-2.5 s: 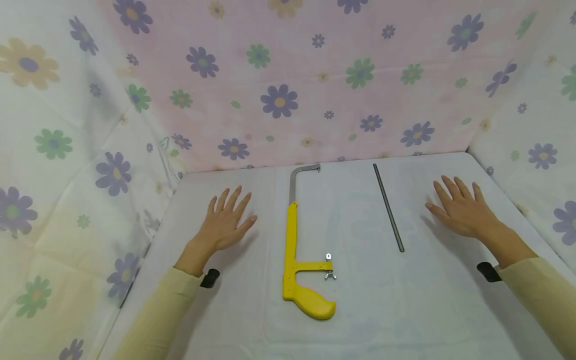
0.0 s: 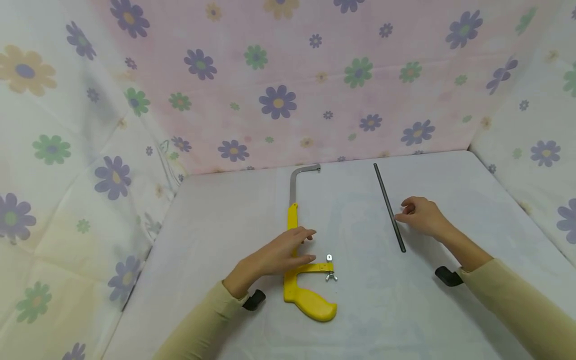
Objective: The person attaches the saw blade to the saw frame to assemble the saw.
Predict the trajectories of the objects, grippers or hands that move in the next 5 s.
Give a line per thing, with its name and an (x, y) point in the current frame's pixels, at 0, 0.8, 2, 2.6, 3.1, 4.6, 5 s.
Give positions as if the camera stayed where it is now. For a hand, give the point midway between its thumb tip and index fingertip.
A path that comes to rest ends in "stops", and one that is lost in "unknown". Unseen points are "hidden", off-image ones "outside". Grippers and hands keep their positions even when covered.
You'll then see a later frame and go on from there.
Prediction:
thin metal saw blade: (390, 208) (389, 208) (388, 207) (385, 206) (377, 206) (354, 211) (348, 211)
left hand: (309, 247) (315, 266) stops
right hand: (393, 211) (391, 214) (389, 216) (384, 216) (375, 216) (353, 221) (348, 222)

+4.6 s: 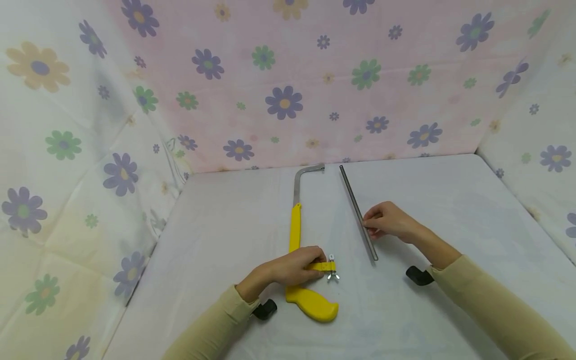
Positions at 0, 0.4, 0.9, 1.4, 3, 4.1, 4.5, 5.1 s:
thin metal saw blade: (358, 213) (352, 213) (347, 212) (343, 212) (338, 211) (329, 212) stops
right hand: (357, 223) (352, 224) (347, 222) (342, 221) (337, 223) (327, 227) stops

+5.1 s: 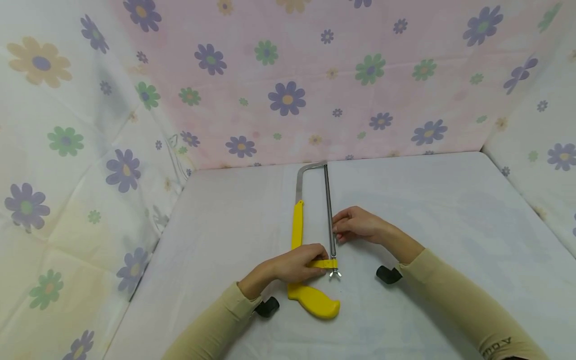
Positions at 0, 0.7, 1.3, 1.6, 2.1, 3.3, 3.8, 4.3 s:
right hand: (326, 226) (328, 228) (334, 240) (336, 248) (337, 264) (333, 278) (336, 279) (332, 283)

